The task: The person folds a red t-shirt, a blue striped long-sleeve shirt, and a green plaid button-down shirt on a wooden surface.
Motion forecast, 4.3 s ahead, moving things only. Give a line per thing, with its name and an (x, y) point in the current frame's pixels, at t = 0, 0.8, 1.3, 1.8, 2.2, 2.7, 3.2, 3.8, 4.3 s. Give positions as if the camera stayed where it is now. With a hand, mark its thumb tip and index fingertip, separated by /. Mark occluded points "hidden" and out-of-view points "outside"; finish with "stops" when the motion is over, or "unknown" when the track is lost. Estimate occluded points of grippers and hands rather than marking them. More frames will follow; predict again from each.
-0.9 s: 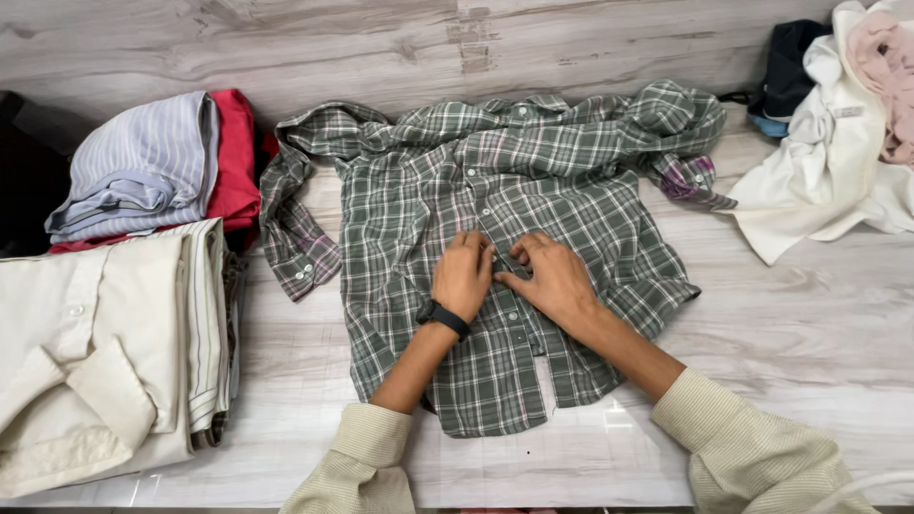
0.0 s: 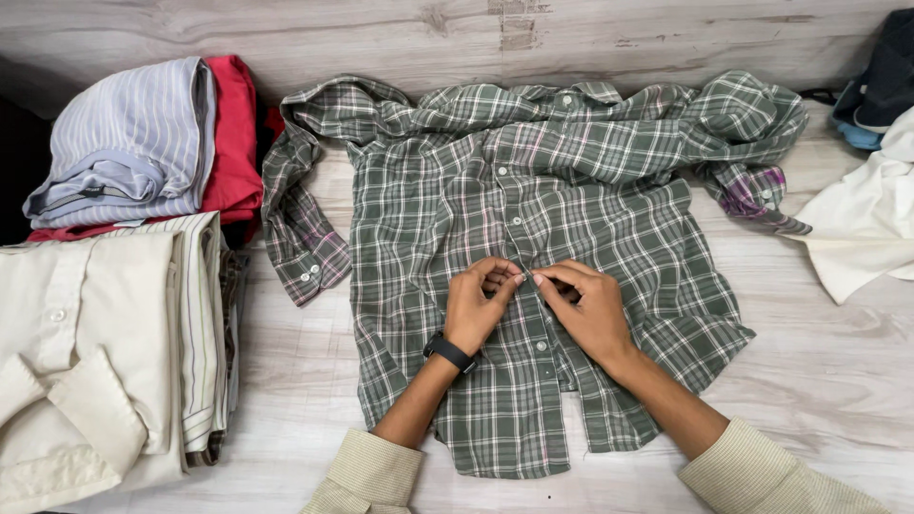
green plaid button-down shirt: (526, 250) (525, 250) (526, 257) (524, 259) (529, 258) (530, 256) (530, 256) (534, 263) (521, 268)
left hand: (520, 278)/(517, 272) (520, 284)/(511, 281) (520, 282)/(512, 276) (542, 352)/(536, 347) (550, 340)/(547, 334) (545, 338)/(544, 332) (549, 342)/(549, 333) (547, 352)/(544, 349) (685, 289)/(709, 254)
right hand: (539, 280)/(533, 273) (535, 287)/(535, 278) (534, 306)/(543, 280) (570, 347)/(570, 337) (569, 349)/(566, 336) (570, 345)/(560, 335) (560, 352)/(561, 345) (572, 348)/(561, 351) (564, 290)/(578, 250)

